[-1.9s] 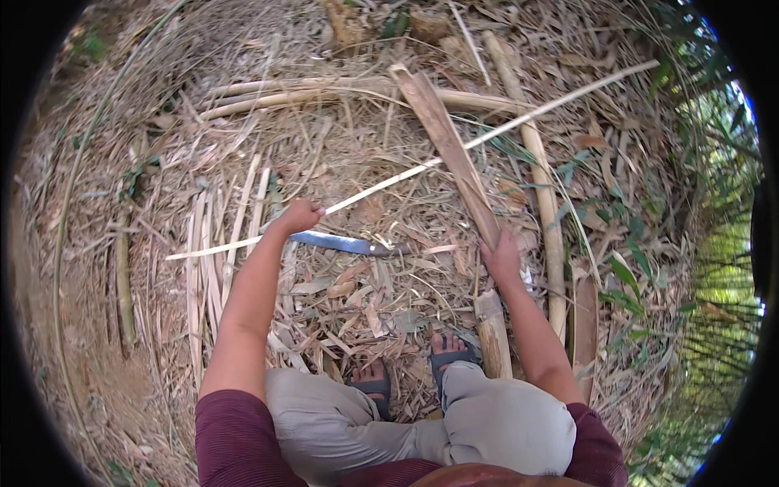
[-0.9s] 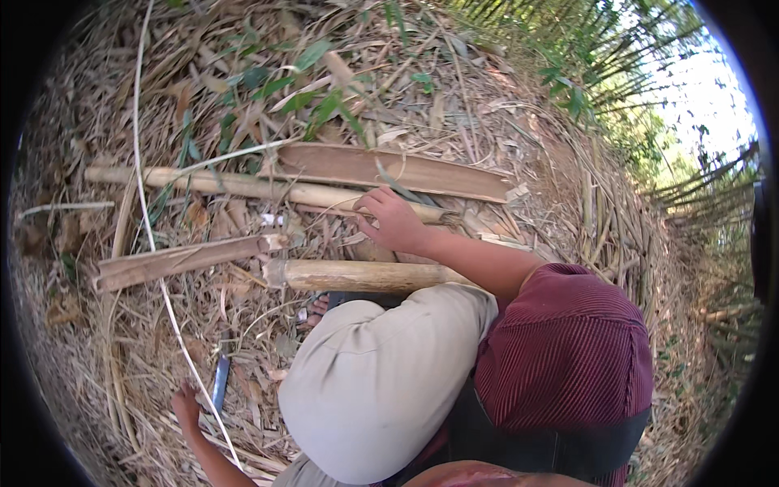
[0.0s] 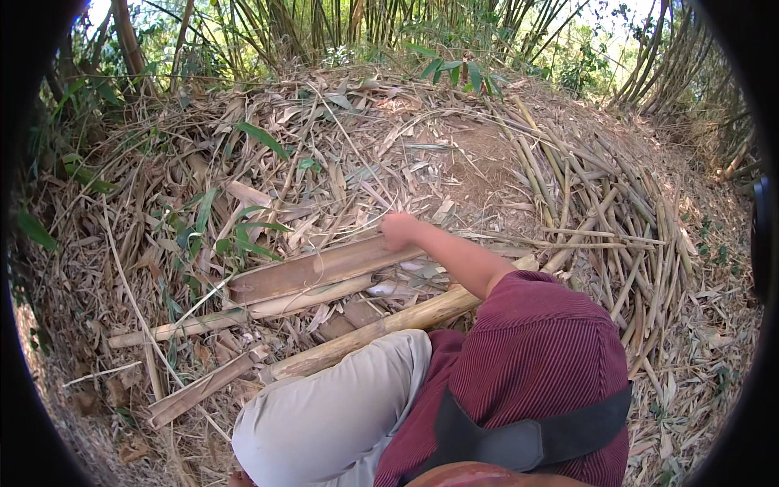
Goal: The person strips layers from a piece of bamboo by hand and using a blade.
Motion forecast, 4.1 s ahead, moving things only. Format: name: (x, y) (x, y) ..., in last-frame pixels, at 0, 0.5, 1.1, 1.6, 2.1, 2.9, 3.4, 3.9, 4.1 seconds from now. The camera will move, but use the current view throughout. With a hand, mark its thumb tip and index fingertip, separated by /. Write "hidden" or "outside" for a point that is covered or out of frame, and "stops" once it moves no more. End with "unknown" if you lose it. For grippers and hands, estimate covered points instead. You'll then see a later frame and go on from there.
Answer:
machete with wooden handle: (274, 461) (274, 461) (274, 461) (274, 461) (274, 461) (274, 461) (275, 459) (276, 456) (259, 460)
wide hollow half section of bamboo: (331, 265) (336, 257) (204, 282) (83, 391) (172, 473) outside outside outside outside
left hand: (246, 457)/(249, 466) (250, 463)/(247, 467) (198, 449)/(163, 445) unknown
right hand: (382, 243)/(386, 233) (372, 233)/(376, 227) (203, 286)/(221, 283) unknown

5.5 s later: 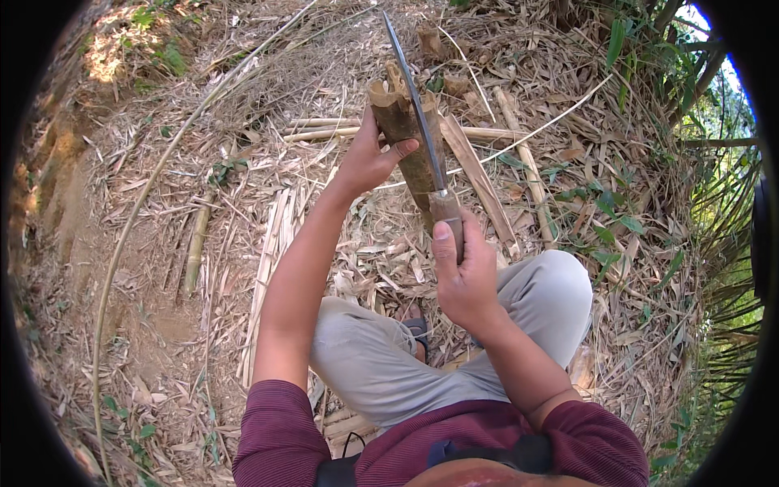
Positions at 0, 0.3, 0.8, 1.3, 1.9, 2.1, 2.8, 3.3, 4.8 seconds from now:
machete with wooden handle: (422, 128) (423, 133) (415, 142) (356, 200) (376, 165) (384, 159) (387, 151) (386, 158) (418, 156)
wide hollow half section of bamboo: (408, 146) (417, 146) (432, 150) (397, 185) (403, 170) (407, 169) (416, 166) (417, 164) (426, 163)
left hand: (413, 142)/(390, 101) (414, 144)/(399, 106) (430, 199)/(431, 213) (404, 267)/(404, 256) (379, 244)/(375, 245) (386, 240)/(380, 245) (391, 226)/(376, 230) (387, 223)/(372, 233) (403, 234)/(378, 231)
right hand: (438, 225)/(441, 211) (424, 213)/(428, 204) (414, 226)/(431, 205) (433, 206)/(449, 167) (416, 192)/(420, 180) (418, 190)/(425, 181) (420, 180)/(430, 174) (421, 177)/(432, 170) (430, 171)/(442, 167)

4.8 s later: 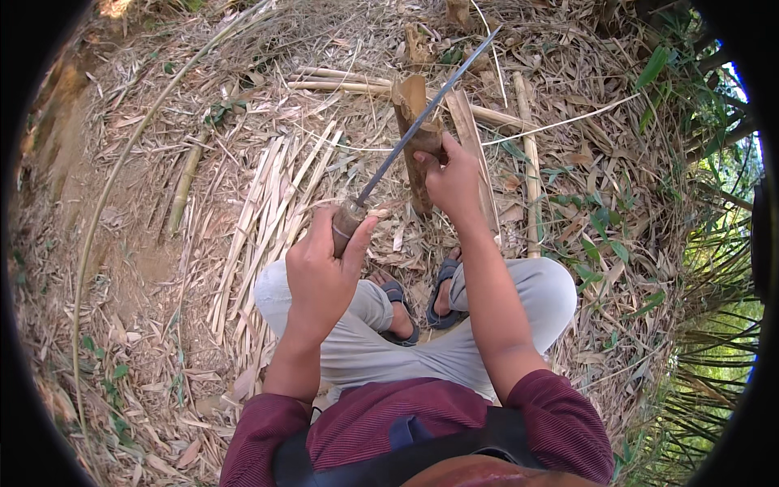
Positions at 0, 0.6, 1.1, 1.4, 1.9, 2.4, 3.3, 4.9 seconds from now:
machete with wooden handle: (405, 140) (377, 152) (382, 133) (390, 112) (370, 110) (375, 114) (363, 109) (426, 129)
wide hollow half section of bamboo: (417, 144) (411, 146) (416, 145) (426, 134) (409, 135) (414, 140) (416, 143) (440, 154)
thick round bamboo club: (479, 245) (479, 245) (479, 245) (479, 245) (479, 245) (543, 290) (555, 312) (751, 217)
left hand: (370, 223)/(345, 215) (358, 216)/(343, 227) (362, 192)/(345, 205) (375, 160)/(358, 177) (357, 158)/(345, 174) (360, 165)/(348, 185) (347, 164)/(341, 185) (395, 182)/(377, 176)
right hand: (420, 152)/(434, 150) (413, 157)/(423, 151) (570, 203)/(571, 195) (508, 325)/(512, 315) (499, 333)/(515, 324) (526, 328)/(554, 307) (523, 361)/(544, 361) (703, 198)/(733, 184)

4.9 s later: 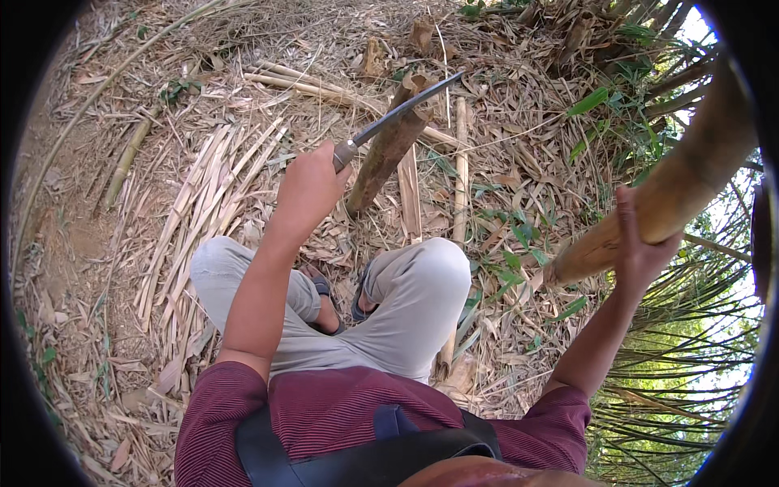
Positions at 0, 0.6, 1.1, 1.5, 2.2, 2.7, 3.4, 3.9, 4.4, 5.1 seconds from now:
machete with wooden handle: (380, 125) (343, 133) (345, 130) (342, 158) (359, 179) (357, 179) (353, 212) (339, 157) (308, 47) (281, 124)
wide hollow half section of bamboo: (387, 149) (364, 136) (363, 134) (350, 127) (380, 132) (375, 132) (357, 147) (307, 148) stops
thick round bamboo club: (663, 201) (488, 237) (589, 159) (468, 185) (472, 224) (477, 192) (450, 253) (445, 247) stops
narrow split bamboo slat: hidden hidden hidden hidden hidden hidden (389, 245) (389, 245) (422, 228) (410, 148)
left hand: (344, 167)/(328, 161) (321, 173)/(309, 170) (323, 170)/(311, 167) (327, 195)/(318, 193) (345, 201)/(341, 201) (346, 204)/(339, 202) (347, 235)/(342, 240) (340, 176)/(332, 184) (322, 62)/(313, 75) (280, 141)/(285, 148)
right hand: (617, 192)/(649, 184) (490, 277)/(506, 258) (522, 187)/(557, 172) (467, 240)/(483, 217) (460, 255)/(485, 232) (447, 253)/(469, 232) (458, 312)/(468, 296) (466, 346)/(461, 330) (468, 321)/(467, 323) (406, 205)/(407, 208)

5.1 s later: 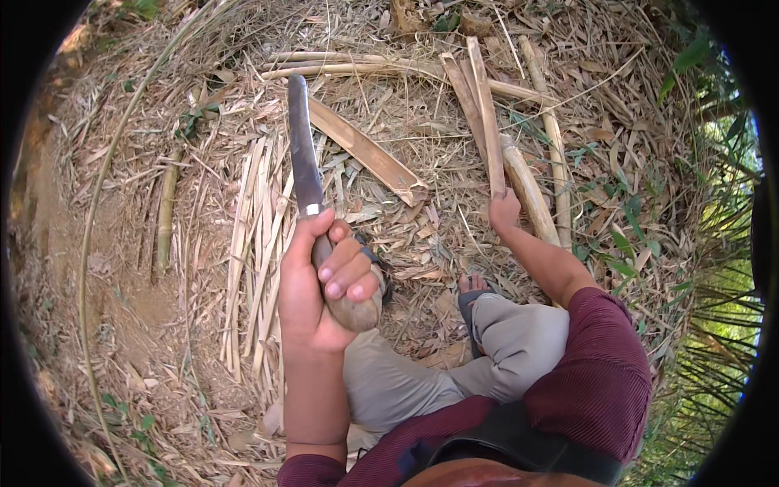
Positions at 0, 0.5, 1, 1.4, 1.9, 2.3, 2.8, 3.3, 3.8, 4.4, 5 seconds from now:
machete with wooden handle: (309, 189) (310, 208) (294, 215) (274, 217) (264, 189) (257, 191) (258, 182) (338, 143) (339, 156) (332, 154) (291, 156)
wide hollow half section of bamboo: (365, 150) (365, 150) (349, 141) (344, 138) (358, 89) (423, 83) (426, 115) (399, 133) (395, 138) (385, 146) (361, 148)
narrow split bamboo slat: (488, 116) (490, 142) stops
left hand: (318, 212)/(330, 231) (314, 234)/(331, 248) (306, 245)/(318, 261) (296, 247)/(307, 264) (297, 230)/(310, 249) (293, 230)/(300, 248) (299, 232)/(306, 256) (344, 230)/(344, 237) (344, 232)/(338, 243) (339, 230)/(336, 244) (314, 217)/(314, 241)
right hand: (499, 188)/(501, 189) (452, 178)/(457, 164) (376, 184)/(387, 158) (378, 183)/(399, 155) (398, 198)/(430, 178) (412, 216)/(448, 201) (429, 170)/(432, 169) (418, 183)/(420, 177) (417, 185)/(420, 179) (410, 190)/(414, 177) (402, 209)/(401, 177)

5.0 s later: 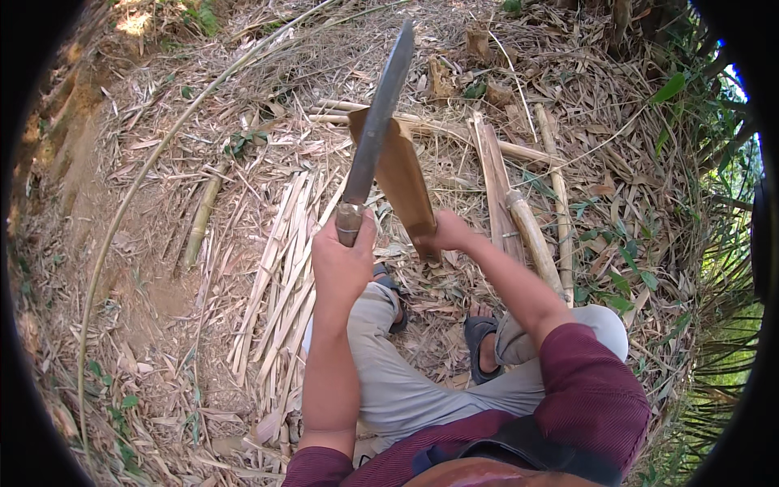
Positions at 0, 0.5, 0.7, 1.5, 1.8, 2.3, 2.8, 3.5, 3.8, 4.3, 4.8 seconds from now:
machete with wooden handle: (364, 164) (358, 162) (375, 156) (415, 144) (417, 145) (463, 152) (427, 154) (422, 186) (421, 229) (421, 227) (422, 234)
wide hollow half section of bamboo: (402, 183) (399, 190) (410, 192) (432, 198) (431, 199) (462, 198) (436, 204) (428, 176) (409, 165) (411, 171) (413, 182)
thick round bamboo club: (540, 253) (540, 253) (540, 254) (621, 196) hidden (645, 165) (737, 180) (684, 152) (527, 251) (584, 247) (521, 240)
left hand: (372, 211)/(367, 231) (364, 215)/(360, 234) (370, 216)/(366, 236) (403, 206)/(396, 217) (407, 207)/(398, 213) (437, 207)/(423, 207) (411, 209)/(398, 209) (409, 230)/(395, 227) (415, 259)/(408, 259) (419, 257)/(414, 258) (421, 264)/(413, 265)
right hand: (426, 242)/(428, 216) (555, 293)/(581, 272) (551, 329)/(573, 328) (601, 292)/(615, 267) (709, 204)/(727, 189) (648, 267)/(664, 227) (677, 232)/(688, 190) (621, 231)/(641, 204) (542, 290)/(553, 267) (586, 308)/(614, 268) (548, 286)/(558, 249)

